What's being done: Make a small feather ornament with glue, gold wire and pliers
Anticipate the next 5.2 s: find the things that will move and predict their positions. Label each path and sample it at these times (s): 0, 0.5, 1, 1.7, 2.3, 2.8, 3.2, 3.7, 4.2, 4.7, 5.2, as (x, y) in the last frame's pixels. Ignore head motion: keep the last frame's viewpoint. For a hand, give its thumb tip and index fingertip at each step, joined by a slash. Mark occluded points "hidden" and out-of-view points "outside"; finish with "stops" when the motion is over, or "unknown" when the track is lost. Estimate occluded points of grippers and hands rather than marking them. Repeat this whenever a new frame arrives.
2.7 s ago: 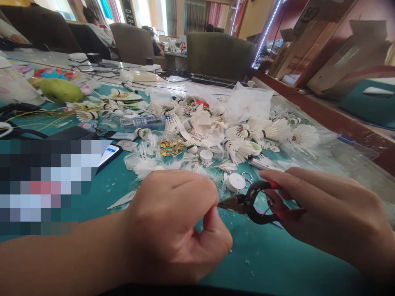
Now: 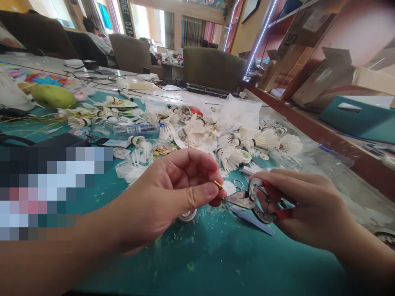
small gold wire piece: (218, 185) (220, 189) (220, 190) (215, 193) (215, 196) (220, 190) (220, 185) (217, 192) (222, 194) (219, 203) (222, 208)
left hand: (235, 187)/(219, 178) (232, 187)/(222, 179) (230, 191)/(221, 183) (243, 221)/(222, 192) (223, 201)/(208, 217) (215, 187)/(224, 196) (213, 187)/(221, 190) (215, 201)/(220, 195) (232, 206)/(229, 199) (233, 218)/(218, 212) (235, 231)/(217, 219)
right hand: (263, 190)/(251, 188) (264, 189)/(251, 187) (263, 191)/(252, 191) (260, 193)/(249, 193) (272, 191)/(257, 182) (267, 191)/(257, 197) (263, 187)/(255, 188) (260, 187)/(253, 187) (270, 188)/(257, 193) (266, 188)/(251, 182) (259, 191)/(247, 191)

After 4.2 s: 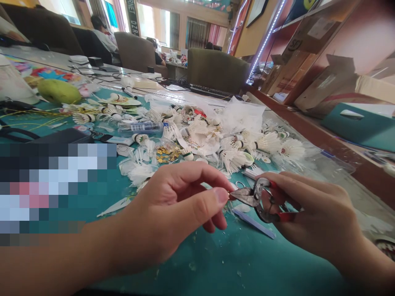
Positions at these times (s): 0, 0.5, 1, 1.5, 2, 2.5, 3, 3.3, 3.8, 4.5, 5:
red-handled pliers: (266, 200) (265, 203) (264, 206) (266, 204) (265, 203) (261, 207) (261, 209) (261, 210) (261, 212) (261, 212) (261, 215)
small gold wire piece: (229, 195) (227, 203) (230, 208) (228, 206) (229, 204) (232, 211) (234, 213) (235, 214) (236, 215) (236, 215) (237, 220)
left hand: (239, 207)/(237, 200) (241, 218)/(227, 212) (243, 232)/(225, 218) (242, 207)/(231, 220) (239, 205)/(228, 214) (259, 212)/(226, 225) (263, 216)/(227, 232) (260, 215)/(227, 230) (261, 221)/(227, 235) (268, 216)/(229, 229) (288, 226)/(232, 238)
right hand: (274, 191)/(261, 195) (270, 190)/(255, 184) (263, 194)/(251, 193) (270, 191)/(256, 188) (267, 190)/(254, 183) (258, 198)/(243, 189) (257, 202)/(240, 190) (259, 204)/(245, 196) (254, 206)/(246, 200) (251, 207)/(253, 208) (250, 210)/(246, 208)

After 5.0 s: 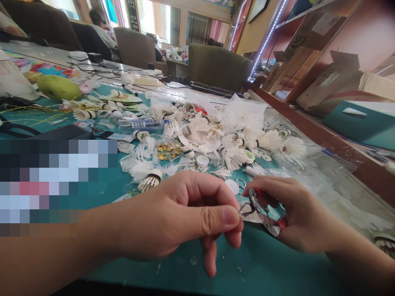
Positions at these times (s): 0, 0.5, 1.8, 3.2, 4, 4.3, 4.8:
red-handled pliers: (262, 211) (262, 204) (264, 201) (262, 204) (251, 206) (253, 204) (249, 204)
small gold wire piece: (239, 215) (236, 204) (233, 196) (234, 193) (219, 191) (218, 194) (218, 196)
left hand: (292, 220)/(234, 233) (266, 207)/(228, 223) (240, 205)/(229, 216) (234, 196)/(234, 210) (220, 205)/(218, 208) (217, 202)/(212, 208) (215, 203)/(211, 209)
right hand: (251, 207)/(247, 205) (253, 201)/(249, 196) (258, 196)/(263, 204) (241, 216)/(257, 216) (240, 210)/(246, 212) (242, 206)/(247, 206) (244, 203)/(247, 205)

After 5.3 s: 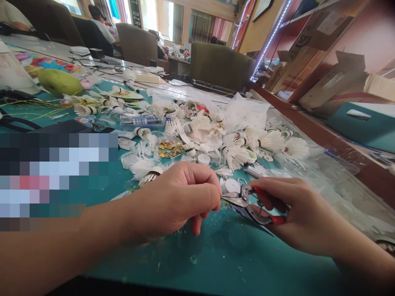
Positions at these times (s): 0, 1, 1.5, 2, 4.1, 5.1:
red-handled pliers: (252, 204) (260, 203) (264, 206) (262, 218) (259, 224) (259, 224)
small gold wire piece: (221, 197) (229, 190) hidden hidden hidden hidden
left hand: (217, 206)/(213, 212) (236, 196)/(230, 200) (238, 200)/(234, 209) (246, 206)/(234, 213) (243, 213)/(238, 228) (251, 227)/(249, 235)
right hand: (247, 204)/(261, 212) (244, 204)/(268, 212) (267, 213)/(253, 191) (277, 242)/(248, 196) unknown

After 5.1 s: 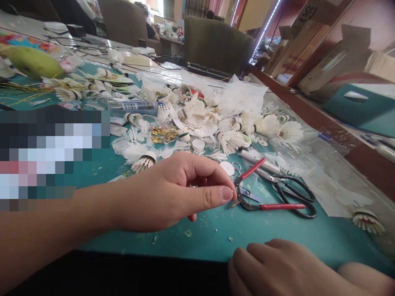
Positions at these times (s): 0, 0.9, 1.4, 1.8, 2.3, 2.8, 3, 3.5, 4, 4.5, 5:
red-handled pliers: (249, 192) (249, 192) (249, 192) (249, 192) (249, 192) (249, 192) (249, 192) (249, 192) (249, 192) (240, 189) (250, 210)
small gold wire piece: hidden (236, 197) (236, 196) (237, 198) (240, 204) (239, 204) (237, 198) hidden hidden hidden hidden
left hand: (237, 200)/(236, 207) (234, 199)/(232, 215) (234, 199)/(235, 214) (234, 202)/(237, 216) (237, 209)/(242, 226) (236, 209)/(240, 223) (235, 205)/(236, 218) (219, 182)/(218, 201) stops
right hand: (236, 249)/(250, 293) (241, 195)/(240, 210) (240, 195)/(235, 203) (243, 197)/(239, 208) (247, 198)/(237, 207) (246, 197)/(242, 206) (243, 194)/(237, 202) (234, 190)/(225, 193) (243, 187)/(237, 192) (231, 192)/(235, 186) (234, 186)/(233, 193)

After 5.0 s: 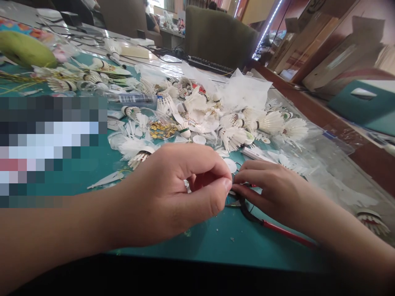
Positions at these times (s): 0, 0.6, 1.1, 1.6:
blue-grey tweezers: (252, 187) (250, 169) hidden hidden
right hand: (235, 184)/(235, 192) (258, 161)/(250, 166) (261, 160)/(239, 167) (236, 213)/(235, 219)

